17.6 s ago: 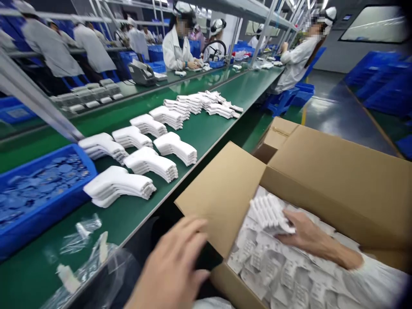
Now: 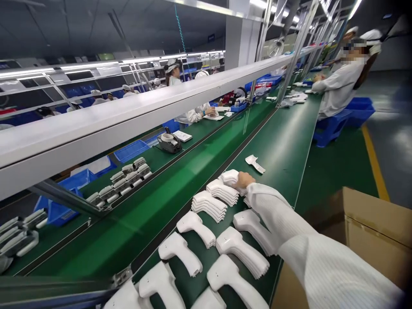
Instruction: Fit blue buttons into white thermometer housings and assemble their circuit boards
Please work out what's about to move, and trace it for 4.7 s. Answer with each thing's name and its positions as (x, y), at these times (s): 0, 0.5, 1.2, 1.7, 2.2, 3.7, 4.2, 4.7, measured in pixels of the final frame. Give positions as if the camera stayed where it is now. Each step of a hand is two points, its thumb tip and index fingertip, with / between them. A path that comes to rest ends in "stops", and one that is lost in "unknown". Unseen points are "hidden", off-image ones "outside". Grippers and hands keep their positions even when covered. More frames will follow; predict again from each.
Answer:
white thermometer housing: hidden hidden hidden (246, 171) (227, 177) (231, 178) stops
white thermometer housing: (254, 163) (254, 163) (254, 163) (254, 163) (254, 163) (254, 162) (258, 194) (258, 206)
right hand: (233, 180)/(238, 177) (228, 186)/(235, 180) (227, 194)/(225, 191) (247, 180)/(253, 177) (229, 179)/(235, 179) (255, 167)/(260, 164) (263, 206)/(269, 203) (264, 216)/(269, 213)

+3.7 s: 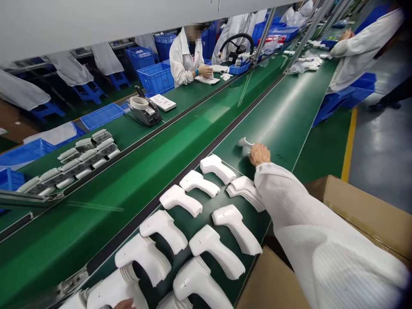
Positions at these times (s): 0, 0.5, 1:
white thermometer housing: (247, 146) (245, 185) (243, 199)
right hand: (247, 152)/(253, 149) (248, 199)/(255, 194) (247, 211)/(253, 207)

